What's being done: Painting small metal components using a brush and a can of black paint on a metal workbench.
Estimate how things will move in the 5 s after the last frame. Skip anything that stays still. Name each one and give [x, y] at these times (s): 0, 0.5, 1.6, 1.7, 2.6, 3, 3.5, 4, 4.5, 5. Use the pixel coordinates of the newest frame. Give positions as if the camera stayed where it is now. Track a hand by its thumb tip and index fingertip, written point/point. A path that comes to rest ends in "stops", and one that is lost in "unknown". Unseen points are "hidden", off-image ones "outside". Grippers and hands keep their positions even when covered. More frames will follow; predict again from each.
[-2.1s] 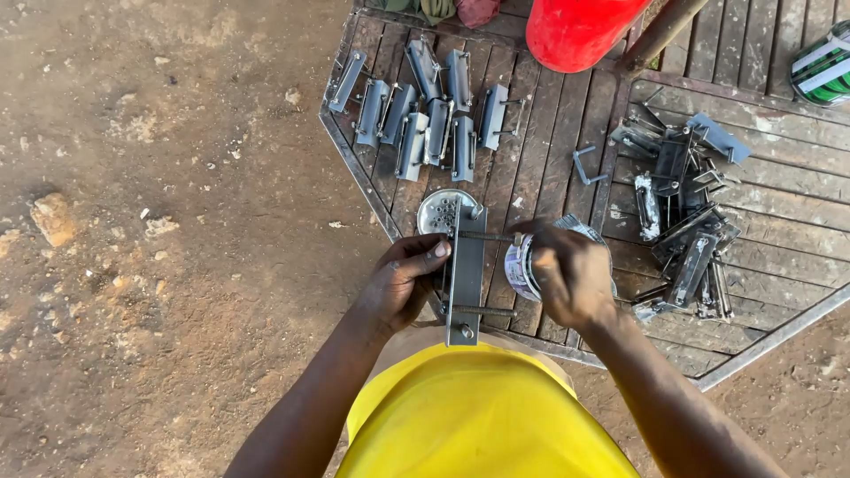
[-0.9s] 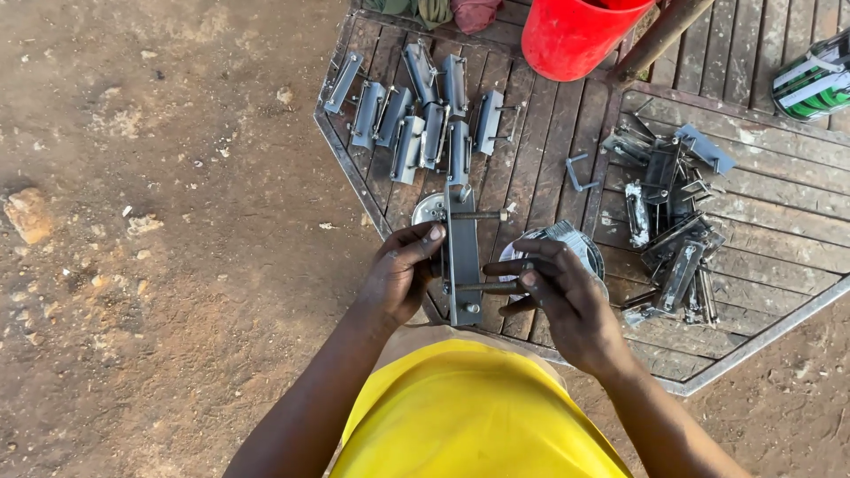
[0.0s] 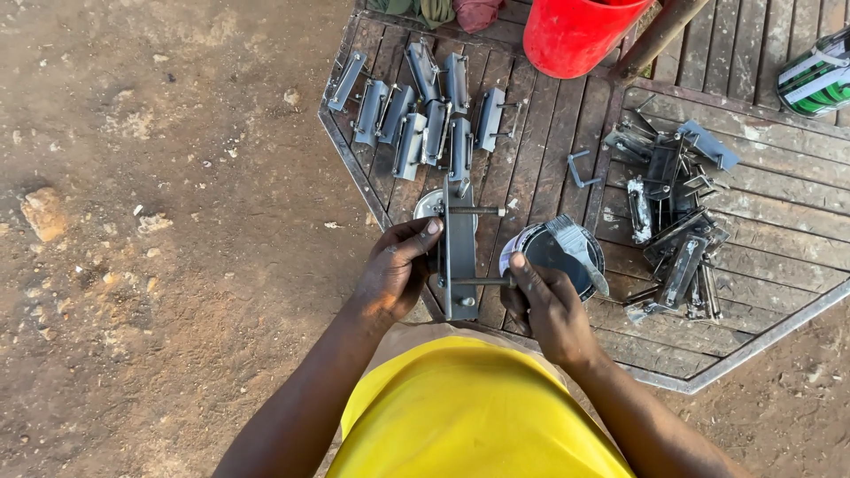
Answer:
gray painted angle bracket with bolts: [460, 248] [462, 247] [404, 244] [396, 239] [361, 241] [371, 230] [396, 235] [411, 236] stops
small steel nut: hidden hidden hidden hidden [453, 210] [415, 194] [433, 200] [444, 208] stops
left hand: [443, 223]/[450, 224] [443, 220]/[453, 223] [386, 219]/[394, 222] [382, 215]/[390, 220] [351, 221]/[361, 227] [373, 222]/[367, 218] [396, 226]/[388, 214] [414, 239]/[401, 220] [409, 243]/[393, 212] [410, 246]/[393, 214]
right hand: [523, 256]/[514, 309] [519, 272]/[503, 274] [436, 262]/[431, 258] [433, 253]/[432, 288] [460, 212]/[460, 206] [422, 198]/[421, 183] [440, 201]/[435, 193] [441, 217]/[438, 200] [443, 217]/[433, 216] [437, 222]/[439, 193]

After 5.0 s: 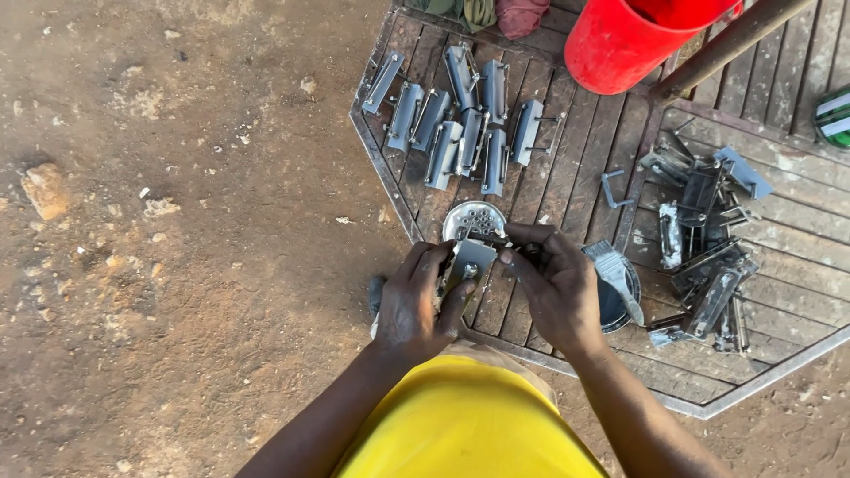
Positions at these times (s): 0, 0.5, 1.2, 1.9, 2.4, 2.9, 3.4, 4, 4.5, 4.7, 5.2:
gray painted angle bracket with bolts: [469, 267] [474, 255] [470, 256] [473, 256] [476, 257] [476, 258] [469, 260] [479, 272] [474, 259] [457, 255] [445, 245]
small steel nut: [509, 244] [507, 241] [511, 232] [519, 240] [514, 245] [519, 248] [521, 245] [514, 240] [508, 236] [460, 198] hidden
small steel nut: hidden hidden hidden hidden hidden hidden hidden hidden hidden [524, 259] [506, 269]
left hand: [474, 280]/[454, 245] [475, 274]/[456, 238] [469, 280]/[453, 227] [473, 286]/[461, 233] [475, 284]/[462, 235] [477, 288]/[464, 240] [476, 286]/[466, 236] [487, 293]/[474, 244] [475, 284]/[460, 248] [448, 257]/[444, 244] [434, 244]/[428, 232]
right hand: [502, 257]/[505, 227] [509, 251]/[502, 236] [514, 252]/[503, 247] [553, 232]/[527, 235] [571, 267]/[520, 256] [561, 253]/[506, 240] [533, 242]/[518, 240] [544, 245]/[531, 248] [567, 225]/[551, 210] [545, 253]/[522, 232] [507, 280]/[506, 259]

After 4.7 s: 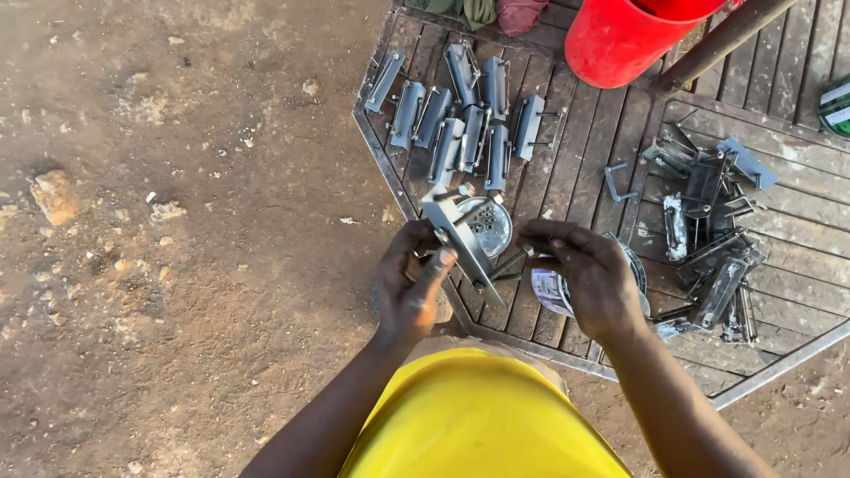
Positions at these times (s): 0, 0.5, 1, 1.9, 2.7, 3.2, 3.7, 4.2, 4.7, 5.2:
gray painted angle bracket with bolts: [462, 247] [450, 238] [456, 241] [448, 229] [433, 218] [442, 220] [455, 234] [462, 237] [460, 233] [480, 243]
small steel nut: [529, 250] [511, 261] [507, 264] [501, 249] [493, 231] [509, 246] hidden hidden hidden hidden
left hand: [453, 248]/[449, 236] [440, 237]/[433, 225] [446, 235]/[433, 224] [440, 229]/[427, 215] [422, 220]/[413, 210] [436, 232]/[424, 219] [451, 237]/[438, 225] [457, 240]/[441, 225] [451, 242]/[436, 225] [473, 243]/[465, 235]
right hand: [550, 243]/[527, 223] [513, 271]/[511, 251] [507, 271]/[509, 261] [580, 241]/[509, 220] [539, 275]/[492, 230] [503, 257]/[503, 233] [511, 263]/[514, 260] [523, 256]/[530, 271] [520, 270]/[528, 268] [543, 273]/[548, 291]

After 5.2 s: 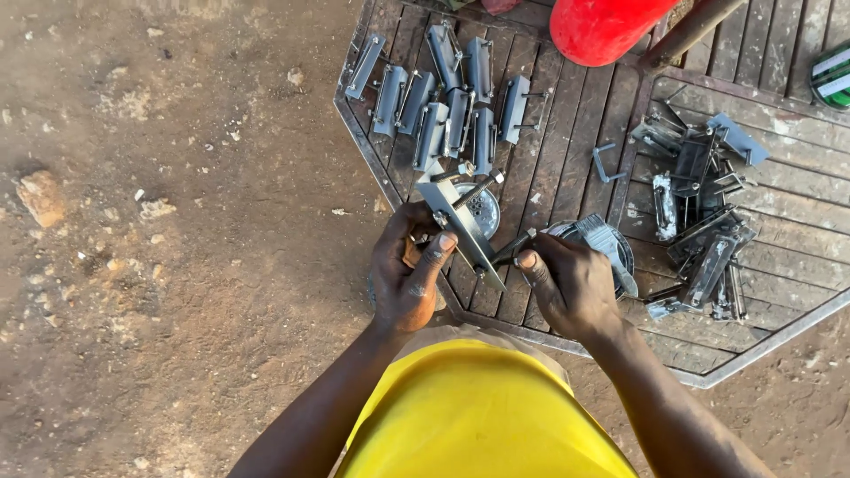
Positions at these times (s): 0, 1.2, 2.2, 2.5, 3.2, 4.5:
gray painted angle bracket with bolts: [460, 230] [520, 62] [502, 61] stops
worn angle bracket with pale patches: [667, 305] [667, 305] [667, 305] [667, 305] [657, 277] [459, 241]
dark worn bracket with U-bolt: [708, 271] [708, 271] [703, 273] [707, 286] [712, 309] [712, 309]
left hand: [450, 230]/[442, 222] [532, 46]/[522, 50] [592, 200]/[587, 180] [644, 211]/[646, 190] [722, 265]/[705, 273] [464, 204]/[455, 217]
right hand: [525, 258]/[531, 276] [526, 219]/[517, 239] [696, 277]/[722, 283] [697, 282]/[726, 293] [719, 279]/[725, 279] [493, 256]/[497, 262]

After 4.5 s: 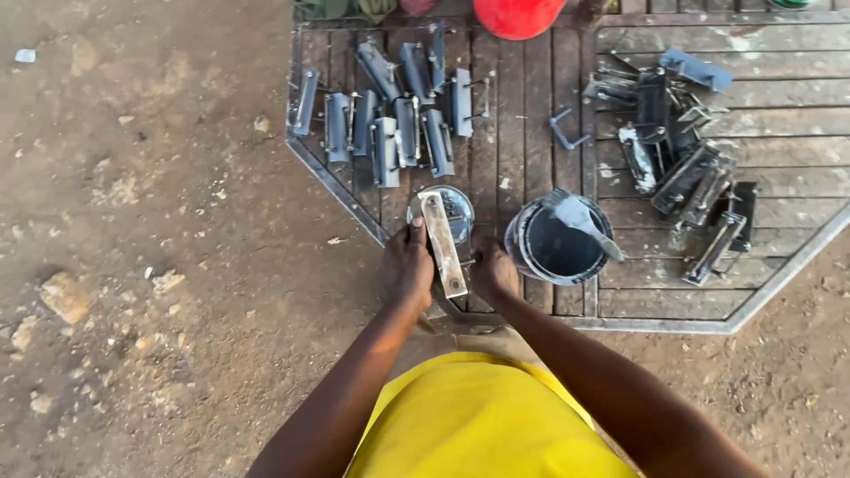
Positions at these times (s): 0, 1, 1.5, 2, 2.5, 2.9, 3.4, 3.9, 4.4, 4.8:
worn angle bracket with pale patches: [444, 244] [548, 262] [545, 239] [532, 245] [498, 240] [508, 252] [511, 256] [518, 255] [520, 237] [530, 235]
paintbrush coated in gray paint: [582, 220] [582, 220] [582, 220] [582, 220] [578, 221] [611, 240] [579, 234] [605, 241] [573, 225] [552, 261]
metal U-bolt: [461, 262] [455, 233] [488, 223] [490, 238] [471, 258] [473, 268] [478, 270] hidden hidden hidden
left hand: [422, 211]/[422, 224] [440, 234]/[442, 251] [490, 213]/[500, 232] [507, 238]/[506, 234] [477, 259]/[477, 266] [485, 267]/[485, 272] [489, 271]/[488, 276] [493, 264]/[489, 270] [501, 250]/[499, 256] [508, 253]/[502, 265]
right hand: [475, 252]/[483, 256] [540, 271]/[557, 274] [548, 255]/[554, 254] [563, 260]/[556, 259] [590, 242]/[614, 244] [623, 240]/[634, 235] [573, 231]/[581, 231] [644, 235]/[640, 243] [594, 212]/[596, 218] [575, 243]/[571, 246]

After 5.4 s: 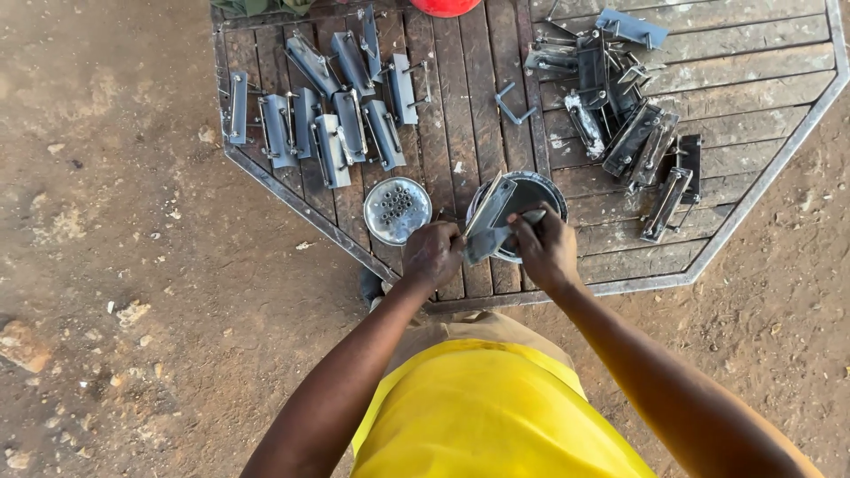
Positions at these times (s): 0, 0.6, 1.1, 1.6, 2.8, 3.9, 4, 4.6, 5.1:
worn angle bracket with pale patches: [487, 212] [481, 219] [485, 215] [483, 215] [473, 209] stops
paintbrush coated in gray paint: [501, 236] [535, 175] [550, 167] [549, 186] [522, 166] [493, 193] [483, 192] [487, 196] [519, 180]
left hand: [459, 237]/[458, 250] [457, 236]/[456, 246] [456, 233]/[457, 244] [457, 236]/[456, 242] [441, 222]/[441, 225] stops
right hand: [513, 219]/[511, 223] [556, 155]/[557, 161] [573, 150]/[574, 152] [580, 176]/[577, 179] [547, 166]/[546, 163] [511, 190]/[509, 186] [501, 189]/[499, 184] [508, 198]/[506, 195] [543, 175]/[542, 173]

